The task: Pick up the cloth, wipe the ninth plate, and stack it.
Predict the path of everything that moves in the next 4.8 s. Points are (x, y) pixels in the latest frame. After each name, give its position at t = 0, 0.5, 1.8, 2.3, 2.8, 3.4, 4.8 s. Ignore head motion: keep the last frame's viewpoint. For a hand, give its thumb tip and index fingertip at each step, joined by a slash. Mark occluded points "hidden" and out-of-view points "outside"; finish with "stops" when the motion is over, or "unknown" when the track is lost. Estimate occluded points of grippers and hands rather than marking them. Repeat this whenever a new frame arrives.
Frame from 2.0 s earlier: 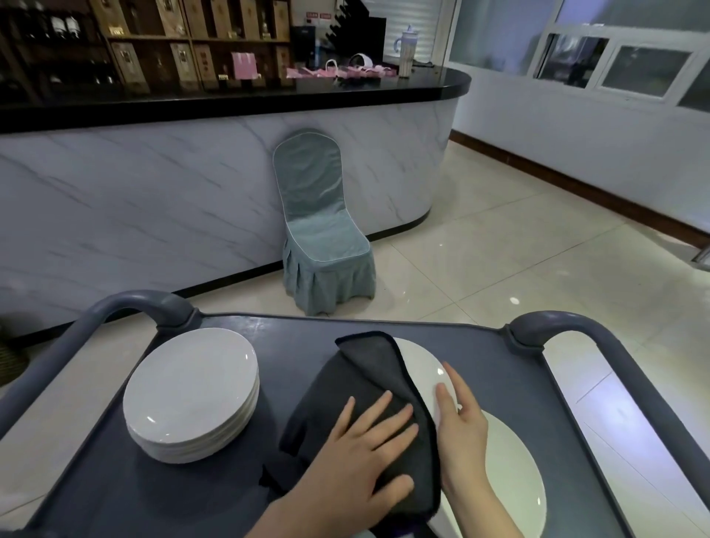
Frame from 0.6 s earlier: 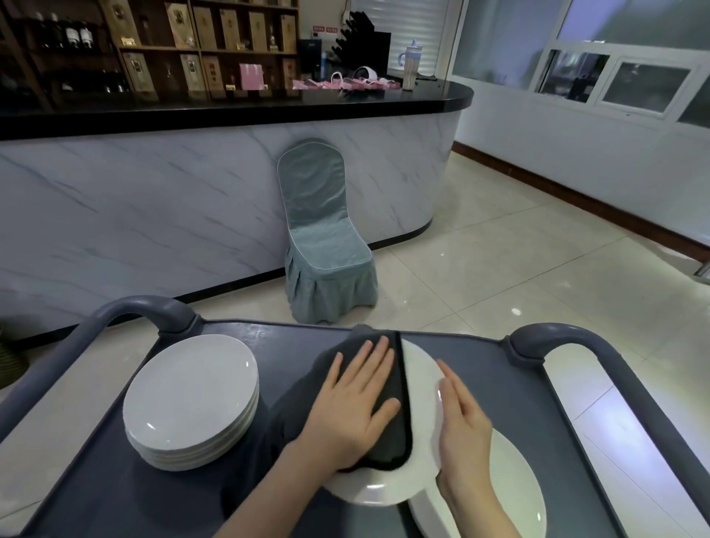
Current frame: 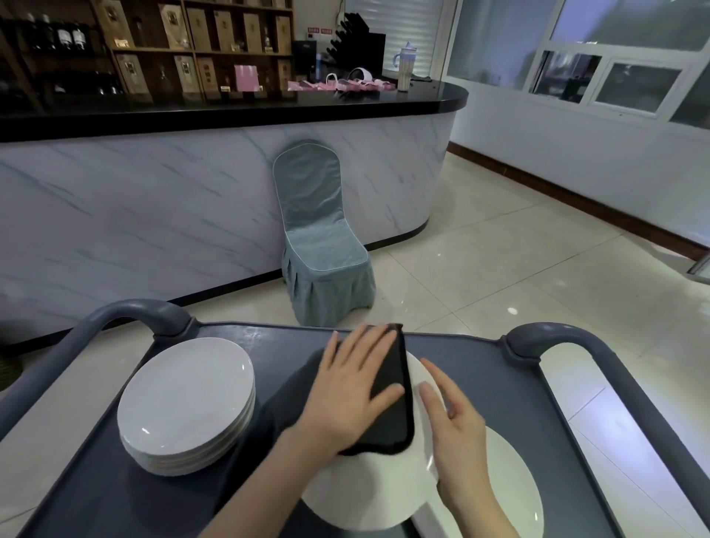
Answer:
dark grey and purple cloth: (333, 405) (330, 420) (323, 418) (302, 425) (311, 441) (323, 422) (320, 419)
white round plate: (374, 440) (399, 418) (375, 437) (366, 410) (365, 391) (371, 441) (376, 413)
left hand: (400, 383)/(395, 331) (349, 364)/(344, 375) (352, 369)/(340, 377) (319, 355)/(315, 367) (310, 375)/(318, 388) (350, 370)/(343, 384) (327, 361)/(329, 374)
right hand: (421, 386)/(417, 361) (441, 363)/(434, 342) (393, 383)/(377, 378) (412, 382)/(397, 386) (419, 371)/(412, 349) (382, 369)/(372, 361) (408, 344)/(399, 353)

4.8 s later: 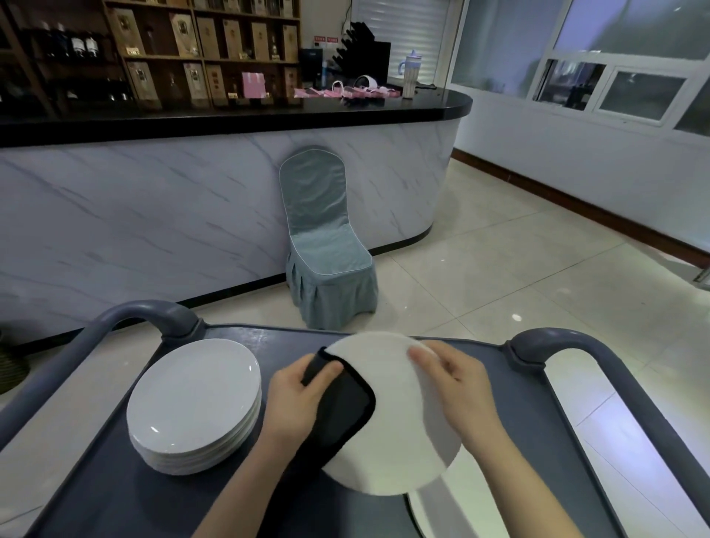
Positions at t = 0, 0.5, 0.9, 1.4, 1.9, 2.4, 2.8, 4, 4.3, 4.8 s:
dark grey and purple cloth: (327, 419) (319, 419) (307, 419) (323, 426) (333, 428) (312, 422) (326, 419) (338, 352) (325, 368) (325, 386)
white round plate: (383, 414) (378, 408) (359, 389) (369, 391) (381, 436) (366, 406) (371, 396) (367, 346) (386, 352) (399, 375)
left hand: (334, 363)/(336, 375) (328, 355)/(332, 366) (306, 354)/(309, 370) (307, 363)/(316, 371) (353, 381)/(355, 383) (316, 362)/(320, 370) (318, 368)/(324, 375) (346, 324)/(324, 289) (373, 348)/(365, 296) (390, 373)/(389, 320)
right hand: (415, 346)/(405, 354) (407, 340)/(399, 355) (407, 346)/(411, 334) (427, 364)/(411, 382) (390, 376)/(386, 387) (403, 364)/(399, 344) (417, 352)/(406, 359) (371, 355)/(355, 349) (390, 347)/(370, 340) (400, 365)/(378, 360)

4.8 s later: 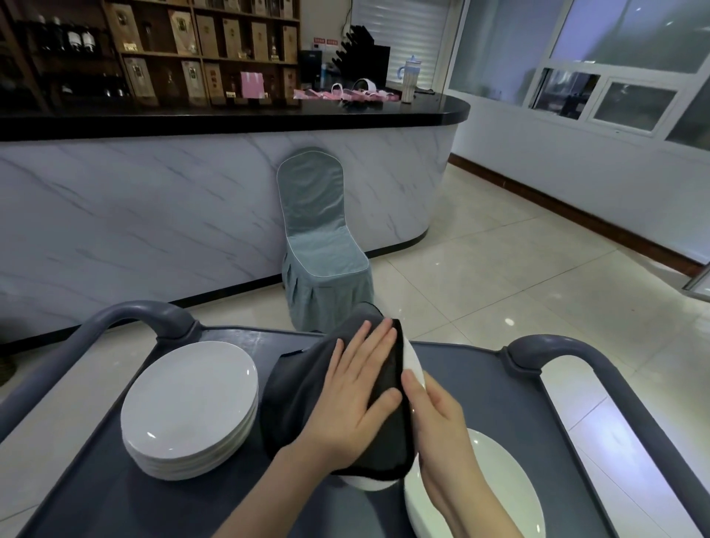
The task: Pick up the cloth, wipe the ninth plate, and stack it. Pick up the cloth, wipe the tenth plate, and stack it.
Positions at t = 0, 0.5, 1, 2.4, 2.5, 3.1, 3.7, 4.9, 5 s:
dark grey and purple cloth: (327, 394) (323, 407) (306, 416) (314, 427) (311, 429) (303, 442) stops
white round plate: (402, 383) (397, 373) (404, 374) (402, 408) (396, 403) (263, 390) (205, 397) (185, 402) (185, 402)
left hand: (392, 380)/(391, 326) (396, 443)/(384, 381) (363, 397)/(356, 349) (370, 407)/(366, 365) (349, 419)/(351, 392) (207, 392)/(202, 366) (142, 406)/(129, 381) (347, 444)/(353, 429) (383, 461)/(387, 443)
right hand: (402, 372)/(380, 367) (435, 353)/(444, 322) (452, 350)/(460, 320) (435, 385)/(443, 354) (424, 381)/(428, 350) (234, 416)/(229, 393) (245, 396)/(249, 363) (428, 456)/(422, 439) (465, 478)/(465, 455)

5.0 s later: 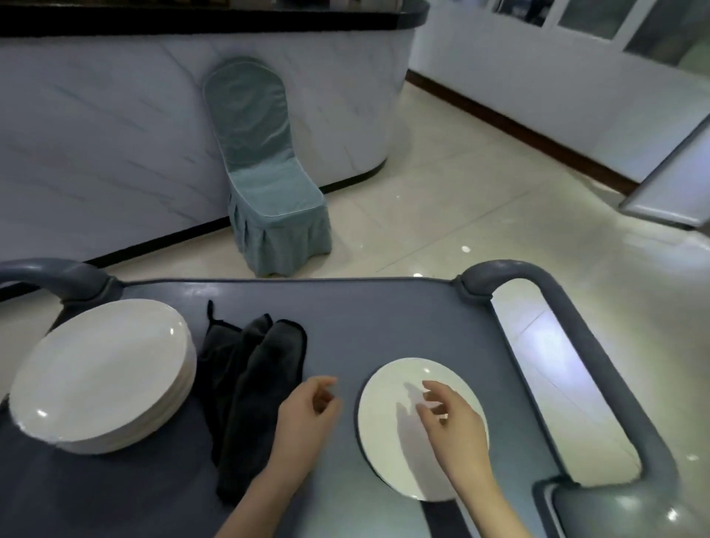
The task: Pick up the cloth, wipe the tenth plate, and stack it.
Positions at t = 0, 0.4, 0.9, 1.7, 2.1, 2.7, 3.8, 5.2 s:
dark grey and purple cloth: (250, 394) (250, 394) (250, 394) (250, 394) (260, 396) (266, 393) (302, 398) (299, 395)
white round plate: (423, 428) (424, 428) (431, 421) (339, 394) (356, 395) (359, 396) (347, 357) (354, 355)
left hand: (336, 403)/(340, 386) (375, 425)/(370, 396) (375, 424)/(373, 391) (256, 401)/(257, 365) (258, 356)/(266, 334) (272, 336)/(261, 337) (346, 371)/(344, 326) (353, 416)/(367, 372)
right hand: (419, 408)/(419, 386) (473, 447)/(481, 412) (478, 431)/(482, 395) (386, 371)/(386, 346) (401, 378)/(404, 355) (408, 378)/(410, 353) (409, 342)/(407, 318) (422, 334)/(420, 314)

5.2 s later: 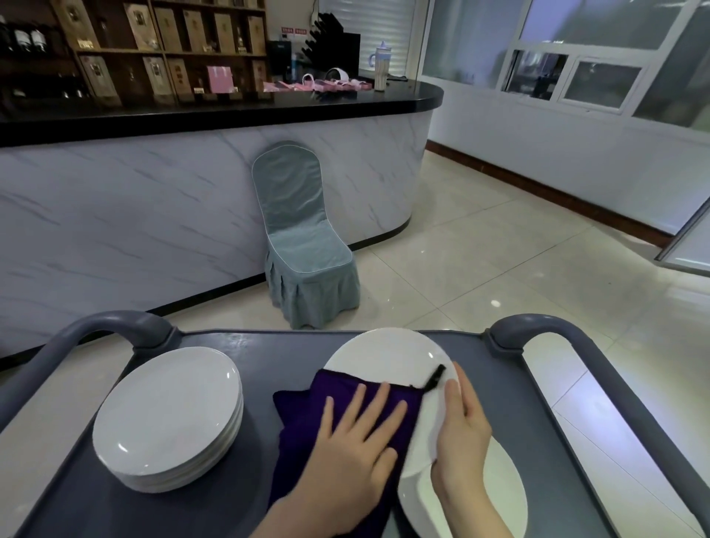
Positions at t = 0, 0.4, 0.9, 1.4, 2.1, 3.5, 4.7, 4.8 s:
dark grey and purple cloth: (338, 438) (330, 425) (327, 445) (308, 435) (316, 445) (308, 441) (299, 439) (298, 437)
white round plate: (388, 402) (396, 398) (380, 439) (388, 402) (366, 397) (374, 452) (374, 405) (370, 429)
left hand: (388, 462)/(401, 419) (362, 426)/(373, 389) (374, 353)/(375, 344) (327, 350)/(328, 362) (304, 383)/(314, 400) (348, 374)/(340, 383) (311, 365)/(315, 373) (329, 364)/(327, 368)
right hand: (451, 382)/(448, 363) (456, 375)/(454, 355) (409, 380)/(401, 352) (440, 362)/(434, 339) (424, 381)/(428, 361) (379, 369)/(369, 375) (420, 346)/(407, 356) (395, 357)/(386, 367)

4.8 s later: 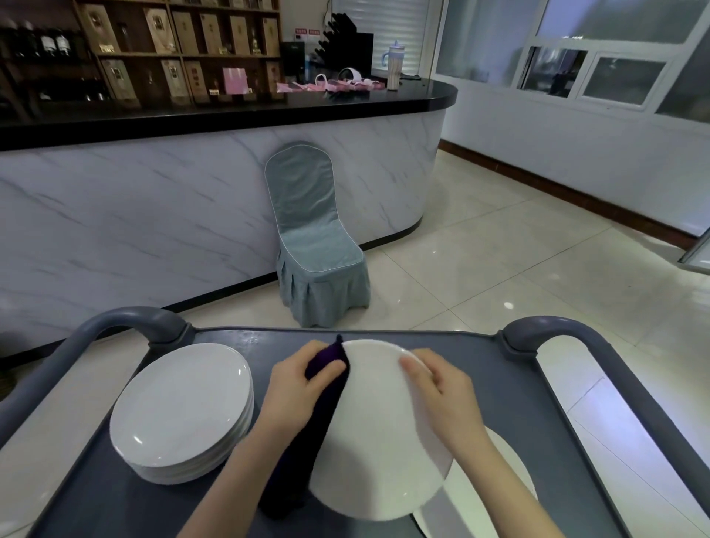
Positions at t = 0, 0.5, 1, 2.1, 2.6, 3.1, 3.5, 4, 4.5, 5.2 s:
dark grey and purple cloth: (307, 435) (298, 441) (328, 421) (275, 440) (287, 441) (311, 435) (289, 426) (303, 442) (277, 436) (335, 408)
white round plate: (379, 429) (370, 406) (363, 348) (355, 429) (347, 383) (358, 366) (358, 432) (345, 368) (347, 371) (372, 398)
left hand: (338, 363)/(336, 367) (308, 364)/(314, 366) (301, 355)/(312, 359) (314, 364)/(313, 367) (286, 357)/(285, 363) (290, 367)/(295, 363) (330, 374)/(330, 370) (283, 370)/(290, 369) (271, 338)/(289, 346) (340, 327)/(342, 297)
right hand: (405, 357)/(396, 367) (418, 351)/(405, 355) (426, 355)/(414, 348) (383, 358)/(375, 364) (393, 345)/(396, 339) (419, 338)/(407, 362) (365, 369)/(374, 379) (388, 371)/(391, 359) (374, 418)/(349, 399) (382, 356)/(377, 391)

